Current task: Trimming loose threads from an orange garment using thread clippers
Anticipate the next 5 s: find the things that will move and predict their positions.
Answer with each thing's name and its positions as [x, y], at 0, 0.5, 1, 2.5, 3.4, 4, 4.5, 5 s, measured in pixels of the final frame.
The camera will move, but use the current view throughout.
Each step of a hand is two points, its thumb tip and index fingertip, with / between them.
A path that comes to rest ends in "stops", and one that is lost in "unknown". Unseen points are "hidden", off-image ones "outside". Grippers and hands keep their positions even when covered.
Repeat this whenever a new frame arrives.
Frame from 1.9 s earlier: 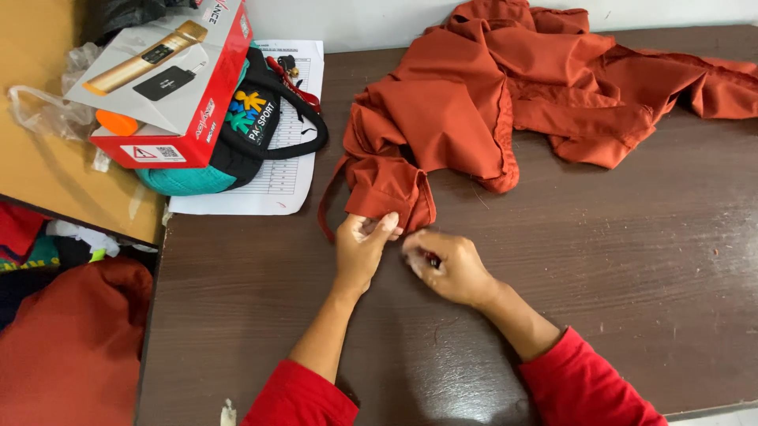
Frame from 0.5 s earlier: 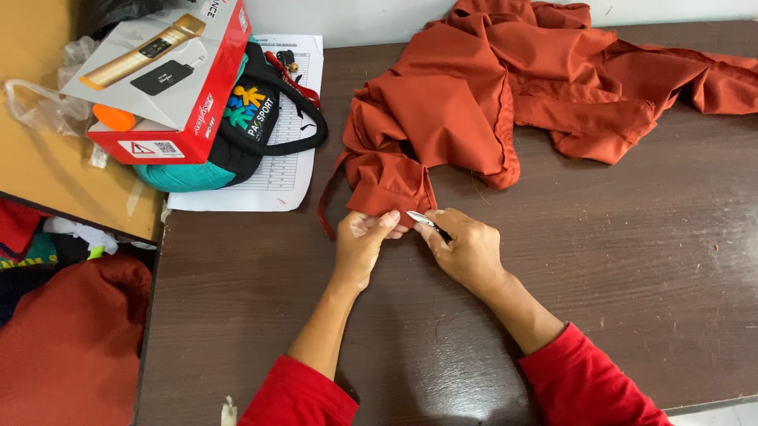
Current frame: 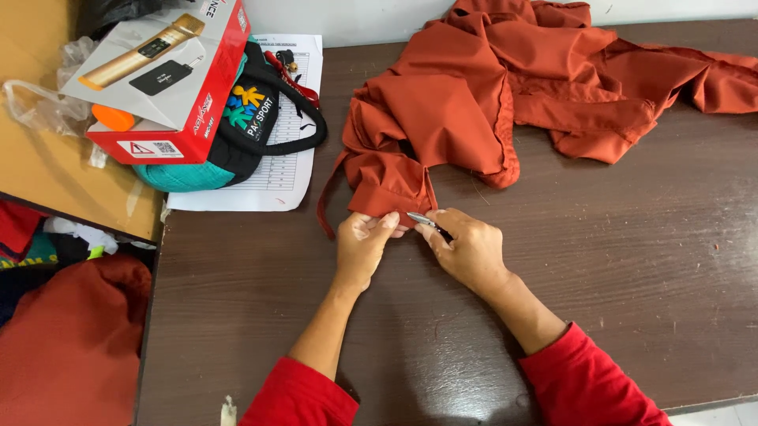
thread clippers: [429, 224] [416, 239] [436, 225] [422, 231] [428, 221] [433, 222] [418, 228] [421, 236]
left hand: [396, 216]/[395, 207] [394, 222]/[394, 211] [403, 225]/[402, 211] [386, 214]/[385, 202] [386, 211]/[382, 196] [392, 213]/[389, 202] [394, 213]/[391, 206] [396, 212]/[397, 219]
right hand: [421, 229]/[425, 215] [402, 244]/[402, 233] [423, 230]/[423, 227] [413, 243]/[417, 222] [425, 230]/[431, 213] [424, 224]/[430, 213] [417, 234]/[421, 222] [418, 243]/[419, 215]

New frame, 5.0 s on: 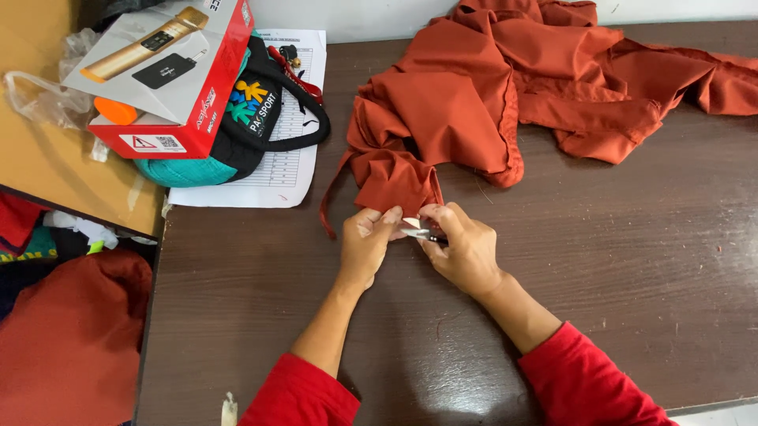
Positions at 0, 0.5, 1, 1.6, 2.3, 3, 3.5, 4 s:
thread clippers: [424, 233] [427, 259] [425, 239] [459, 228] [462, 203] [455, 212] [450, 295] [449, 223]
left hand: [399, 209]/[400, 217] [394, 204]/[398, 218] [400, 217]/[400, 214] [404, 218]/[402, 216] [412, 218]/[402, 206] [416, 227]/[406, 207] [412, 225]/[400, 205] [419, 231]/[410, 215]
right hand: [420, 240]/[422, 212] [407, 254]/[405, 247] [425, 233]/[421, 228] [437, 208]/[441, 221] [430, 203]/[435, 209] [427, 207]/[424, 199] [441, 319]/[441, 326] [421, 218]/[421, 208]

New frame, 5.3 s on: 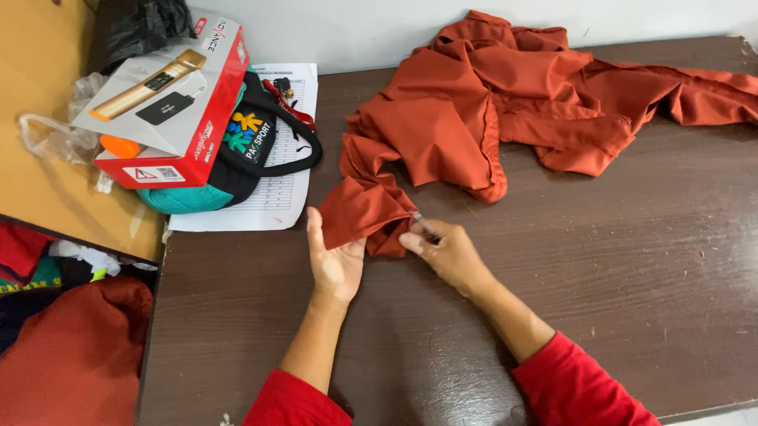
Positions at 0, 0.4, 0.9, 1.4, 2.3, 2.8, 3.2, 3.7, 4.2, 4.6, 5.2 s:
orange garment: [478, 109] [478, 107] [476, 107] [474, 106] [471, 107] [472, 108] [476, 108] [473, 108] [475, 116] [475, 115] [449, 127]
thread clippers: [425, 228] [442, 215] [427, 284] [435, 225] [468, 216] [464, 210] [445, 220] [458, 211] [515, 214] [558, 181] [448, 234]
left hand: [310, 202]/[339, 191] [392, 228]/[383, 210] [350, 208]/[353, 206] [361, 214]/[349, 201] [357, 214]/[357, 202] [348, 210]/[338, 193] [396, 241]/[411, 231] [419, 268]/[431, 248] [377, 228]/[387, 214] [373, 224]/[375, 213] [230, 235]/[228, 236]
right hand: [402, 236]/[408, 235] [412, 215]/[409, 224] [405, 304]/[411, 315] [408, 234]/[411, 235] [452, 204]/[448, 228] [434, 215]/[444, 214] [426, 219]/[423, 219] [435, 225]/[428, 217] [526, 173]/[520, 189] [529, 179]/[532, 185] [419, 257]/[412, 248]

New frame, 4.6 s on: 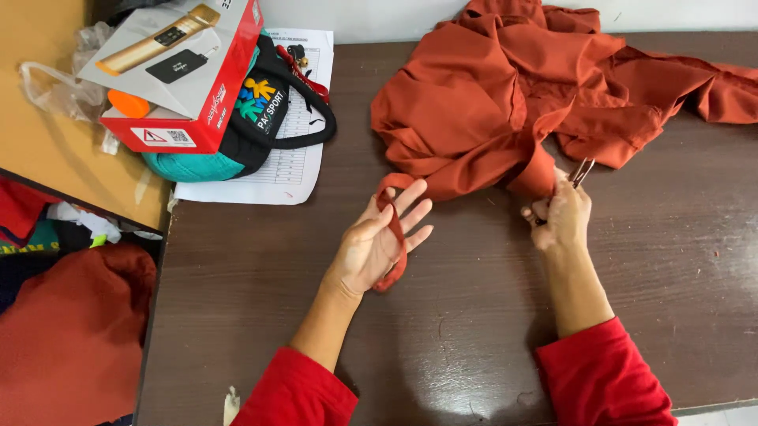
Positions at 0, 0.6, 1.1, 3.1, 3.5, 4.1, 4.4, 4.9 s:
orange garment: [503, 101] [476, 112] [444, 154] outside outside [417, 131] [417, 131] [425, 127]
thread clippers: [580, 175] [470, 222] [533, 206] hidden hidden [677, 212] [495, 247] [449, 245]
left hand: [395, 207]/[396, 195] [244, 209]/[242, 211] [191, 234]/[164, 252] outside outside [292, 285]/[285, 269] [397, 262]/[355, 224] [372, 220]/[378, 231]
right hand: [550, 171]/[552, 177] [439, 244]/[432, 234] [512, 201]/[505, 202] unknown

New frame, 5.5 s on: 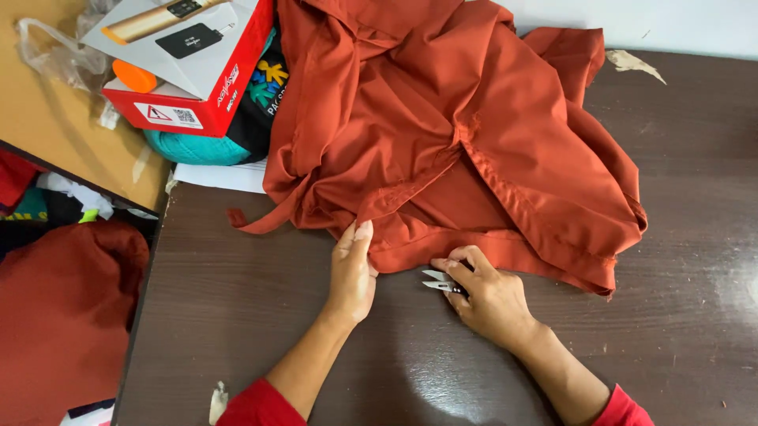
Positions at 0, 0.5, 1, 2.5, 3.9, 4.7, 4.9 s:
orange garment: [438, 142] [444, 136] [451, 132] [440, 136] [424, 122] [432, 120] [430, 121]
thread clippers: [445, 283] [470, 241] [447, 243] [579, 264] [518, 218] [493, 290] [452, 346]
left hand: [370, 221]/[379, 209] [383, 233]/[387, 229] [393, 244]/[386, 236] [486, 296]/[500, 300] [419, 236]/[432, 237] [457, 250]/[452, 233] [454, 249]/[448, 235]
right hand: [448, 296]/[438, 267] [446, 244]/[440, 237] [428, 236]/[425, 237] [583, 280]/[598, 233] [491, 214]/[482, 212] [466, 282]/[457, 282] [467, 353]/[435, 334]

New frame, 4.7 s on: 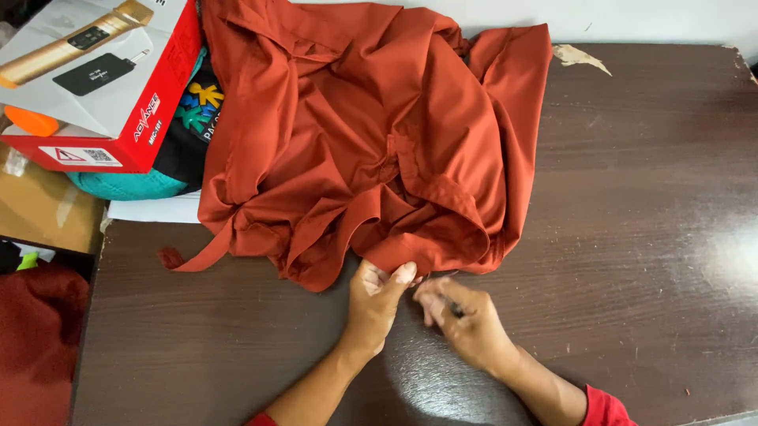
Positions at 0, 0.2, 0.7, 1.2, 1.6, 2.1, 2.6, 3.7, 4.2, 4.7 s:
thread clippers: [450, 305] [413, 367] [442, 281] [444, 280] [443, 279] [450, 277] [457, 282] [446, 282] [431, 285] [447, 280]
left hand: [412, 267]/[407, 248] [410, 265]/[404, 251] [402, 262]/[399, 253] [406, 266]/[406, 244] [410, 270]/[407, 249] [409, 268]/[409, 243] [413, 270]/[412, 248] [406, 267]/[408, 254] [404, 264]/[404, 258] [412, 271]/[411, 263]
right hand: [422, 299]/[415, 300] [428, 372]/[394, 358] [436, 295]/[448, 271] [439, 288]/[444, 274] [438, 289]/[446, 274] [434, 289]/[437, 279] [431, 289]/[430, 296] [439, 288]/[446, 273] [423, 297]/[438, 280] [426, 294]/[438, 288]

